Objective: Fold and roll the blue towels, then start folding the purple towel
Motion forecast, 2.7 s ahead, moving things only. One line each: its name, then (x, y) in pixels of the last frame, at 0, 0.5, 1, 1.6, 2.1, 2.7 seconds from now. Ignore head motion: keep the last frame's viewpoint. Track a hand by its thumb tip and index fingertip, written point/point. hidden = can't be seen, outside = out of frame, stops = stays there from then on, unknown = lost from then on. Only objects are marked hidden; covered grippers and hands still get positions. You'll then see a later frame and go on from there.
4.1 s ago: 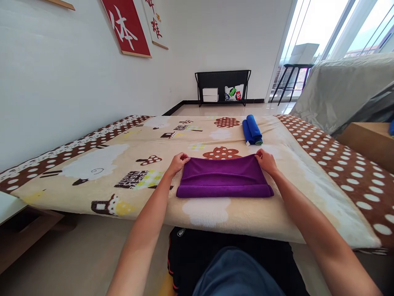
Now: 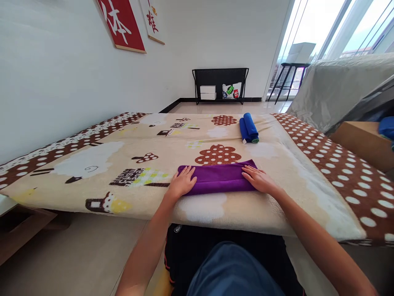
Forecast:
left hand: (196, 177)/(196, 169) (191, 197)/(198, 186) (190, 188)/(195, 182) (212, 186)/(220, 177) (193, 190)/(194, 178) (181, 189)/(190, 179)
right hand: (243, 174)/(241, 169) (260, 190)/(248, 182) (256, 183)/(250, 180) (237, 188)/(226, 177) (255, 187)/(246, 174) (259, 183)/(250, 175)

